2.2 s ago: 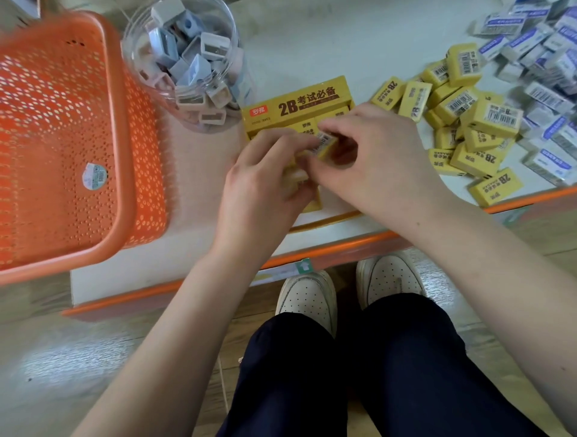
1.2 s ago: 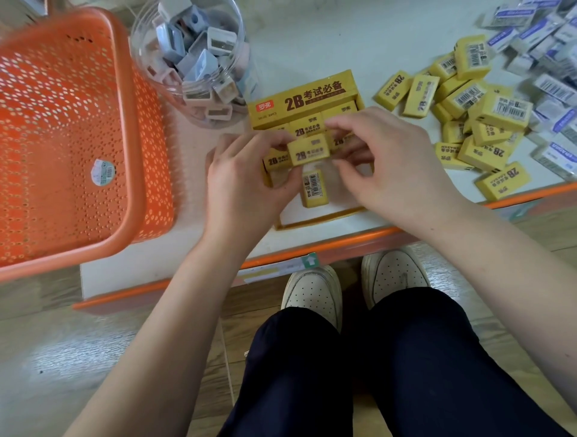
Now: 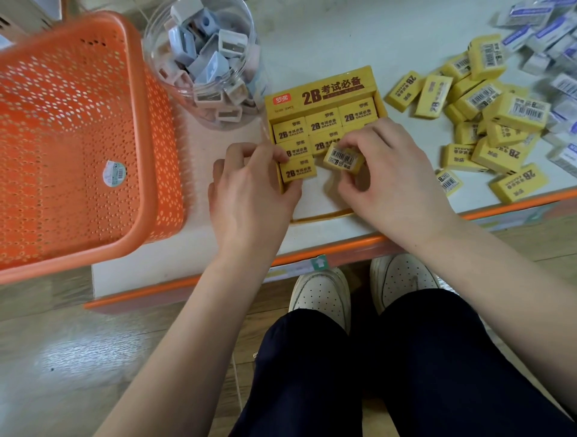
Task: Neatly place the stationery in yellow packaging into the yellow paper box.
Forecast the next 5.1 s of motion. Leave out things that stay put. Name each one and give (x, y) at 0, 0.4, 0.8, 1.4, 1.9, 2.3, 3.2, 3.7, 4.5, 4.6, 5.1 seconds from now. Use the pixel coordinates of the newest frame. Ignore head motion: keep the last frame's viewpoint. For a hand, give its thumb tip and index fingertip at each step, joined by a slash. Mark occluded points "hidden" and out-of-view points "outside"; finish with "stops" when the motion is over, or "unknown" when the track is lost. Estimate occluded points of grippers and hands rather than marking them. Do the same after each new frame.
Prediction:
yellow 2B eraser: (343, 159) (340, 149) (332, 151) (332, 148) (330, 164) (332, 159) stops
yellow 2B eraser: (448, 182) (448, 182) (448, 182) (448, 182) (448, 182) (448, 182) (440, 173) (318, 138) (312, 150) (311, 154) (322, 141)
yellow 2B eraser: (522, 112) (522, 112) (522, 112) (522, 112) (522, 112) (522, 112) (499, 102) (485, 96) (343, 132) (347, 134) (373, 140)
left hand: (295, 177)/(282, 153) (329, 164)/(323, 135) (330, 153)/(320, 141) (336, 148)/(328, 136) (306, 172)/(303, 149) (303, 169)/(302, 147) (442, 180)/(427, 158) (327, 145)/(320, 119) (332, 141)/(323, 123) (337, 141)/(329, 123) (328, 160)/(324, 123)
right hand: (344, 175)/(345, 149) (342, 159)/(345, 111) (350, 154)/(340, 106) (344, 146)/(337, 117) (351, 169)/(329, 149) (339, 164)/(341, 151) (454, 154)/(447, 118) (454, 92)/(439, 59) (355, 152)/(343, 113) (356, 150)/(342, 110) (377, 141)/(371, 113)

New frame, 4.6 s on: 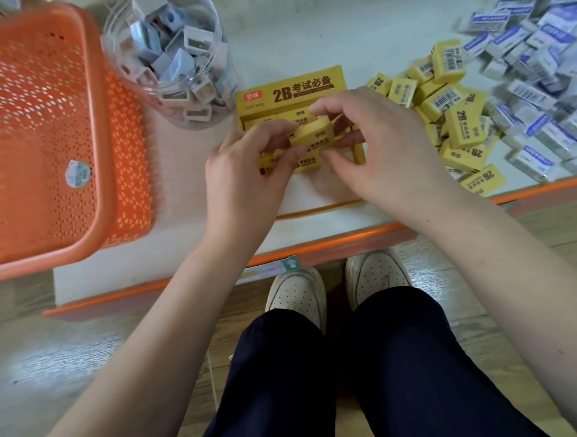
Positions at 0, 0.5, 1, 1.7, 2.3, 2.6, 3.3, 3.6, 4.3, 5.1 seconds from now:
yellow 2B eraser: (278, 154) (291, 141) (291, 142) (317, 140) (304, 144) (278, 185) (273, 188) hidden hidden hidden
yellow 2B eraser: (312, 134) (341, 141) (337, 152) stops
yellow 2B eraser: (402, 92) (402, 92) (402, 92) (402, 92) (402, 92) (402, 92) (402, 92) (397, 92) (383, 91) (317, 145)
left hand: (303, 142)/(297, 124) (298, 161)/(293, 124) (284, 154)/(283, 126) (305, 142)/(310, 127) (302, 155)/(296, 124) (275, 195)/(276, 168) (275, 197)/(275, 169) (298, 152)/(300, 121) (332, 135)/(335, 106) (318, 160)/(313, 121)
right hand: (324, 150)/(309, 111) (345, 142)/(339, 114) (335, 151)/(337, 129) (321, 143)/(321, 129) (321, 151)/(307, 119) (313, 160)/(310, 123) (336, 147)/(319, 133) (390, 102)/(365, 87) (378, 112)/(381, 61) (400, 86)/(369, 47)

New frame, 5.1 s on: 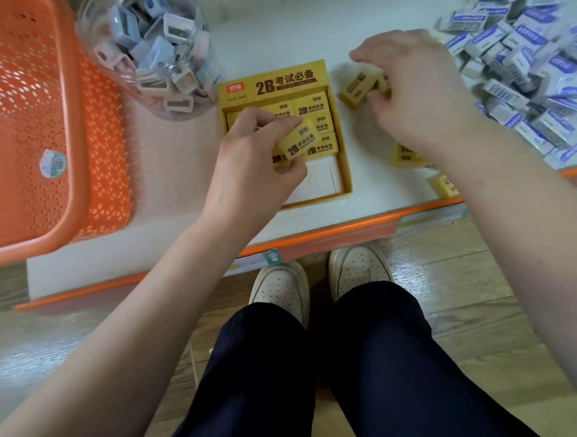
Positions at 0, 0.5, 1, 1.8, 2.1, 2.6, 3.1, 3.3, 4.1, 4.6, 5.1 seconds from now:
yellow paper display box: (286, 133) (286, 133) (286, 133) (286, 133) (286, 133) (286, 133) (282, 125) (283, 116) (284, 103) (329, 100) (329, 100)
yellow 2B eraser: (298, 139) (264, 130) (266, 133) (268, 135) (276, 163) (286, 173) (332, 135) stops
yellow 2B eraser: (359, 86) (315, 113) (303, 131) (309, 126) (316, 146) (322, 164) (316, 157) (366, 129) stops
yellow 2B eraser: (422, 97) (422, 97) (422, 97) (422, 97) (422, 97) (422, 97) (422, 97) (422, 97) (422, 97) (422, 96) (380, 81)
left hand: (300, 153)/(295, 115) (265, 141)/(256, 111) (266, 145)/(253, 114) (272, 145)/(262, 120) (278, 172)/(278, 144) (285, 182)/(280, 155) (286, 167)/(277, 148) (284, 158)/(275, 139) (282, 151)/(279, 125) (316, 143)/(315, 112) (325, 123)/(320, 74)
right hand: (380, 82)/(351, 41) (334, 122)/(309, 97) (286, 151)/(302, 102) (315, 138)/(310, 106) (319, 156)/(310, 128) (321, 177)/(312, 148) (318, 162)/(319, 149) (319, 152)/(317, 141) (317, 137)/(303, 115) (402, 107)/(422, 53) (356, 96)/(382, 33)

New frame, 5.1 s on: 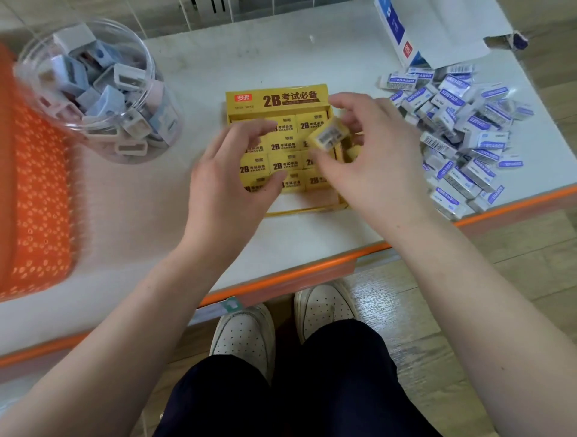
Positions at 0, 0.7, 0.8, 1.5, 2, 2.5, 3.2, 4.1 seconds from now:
yellow 2B eraser: (328, 136) (271, 163) (273, 160) (264, 163) (262, 164) (234, 161) (217, 156) (216, 161)
yellow 2B eraser: (357, 115) (354, 115) (355, 115) (299, 162) (299, 167) (264, 197) (258, 203) (261, 205)
left hand: (281, 171)/(274, 127) (280, 162)/(271, 143) (281, 161)/(272, 141) (268, 172)/(252, 143) (267, 175)/(256, 148) (242, 172)/(226, 154) (226, 165)/(210, 147) (225, 170)/(209, 150)
right hand: (309, 146)/(329, 93) (361, 119)/(346, 90) (368, 121)/(351, 89) (317, 172)/(302, 144) (302, 177)/(301, 154) (264, 201)/(257, 174) (263, 202)/(241, 187) (272, 203)/(262, 187)

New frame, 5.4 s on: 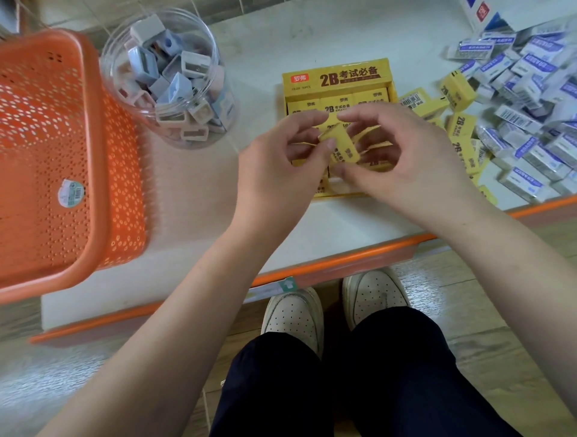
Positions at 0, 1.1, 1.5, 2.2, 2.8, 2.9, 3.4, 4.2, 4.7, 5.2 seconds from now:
yellow 2B eraser: (339, 146) (344, 185) (353, 182) stops
yellow 2B eraser: (431, 109) (431, 109) (431, 109) (431, 109) (431, 109) (428, 112) (365, 140) (355, 149) (353, 138) (361, 153)
left hand: (332, 140)/(331, 113) (320, 175)/(312, 139) (342, 175)/(326, 136) (330, 166)/(337, 152) (326, 167)/(336, 152) (326, 167)/(333, 149) (347, 153)/(331, 109) (339, 160)/(348, 142) (342, 151)/(349, 128) (344, 168)/(342, 141)
right hand: (332, 163)/(333, 115) (350, 174)/(341, 162) (369, 152)/(359, 142) (376, 153)/(367, 142) (425, 123)/(429, 89) (427, 118)/(428, 93) (371, 145)/(361, 130) (359, 145)/(350, 113) (351, 145)/(352, 109) (356, 168)/(344, 126)

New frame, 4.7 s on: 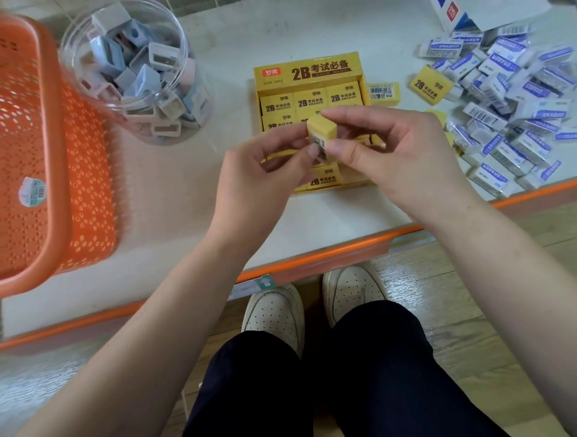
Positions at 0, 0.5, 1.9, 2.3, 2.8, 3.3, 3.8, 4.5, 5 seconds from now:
yellow 2B eraser: (322, 132) (333, 149) (354, 172) stops
yellow 2B eraser: (399, 129) (399, 129) (399, 129) (399, 129) (399, 129) (400, 131) (391, 79) (276, 100) (279, 97)
yellow 2B eraser: (436, 149) (436, 149) (436, 149) (436, 149) (455, 106) (452, 110) (451, 75) (309, 97) (311, 94)
left hand: (315, 147)/(321, 123) (318, 164)/(316, 137) (338, 165)/(343, 128) (338, 169)/(341, 132) (366, 99)/(358, 95) (394, 135)/(400, 103) (384, 88)/(384, 56) (266, 109)/(262, 79) (266, 105)/(265, 94)
right hand: (324, 141)/(323, 104) (331, 164)/(317, 121) (450, 83)/(437, 46) (444, 114)/(428, 87) (444, 117)/(438, 65) (456, 121)/(427, 76) (449, 93)/(465, 22) (328, 98)/(317, 82) (319, 94)/(320, 84)

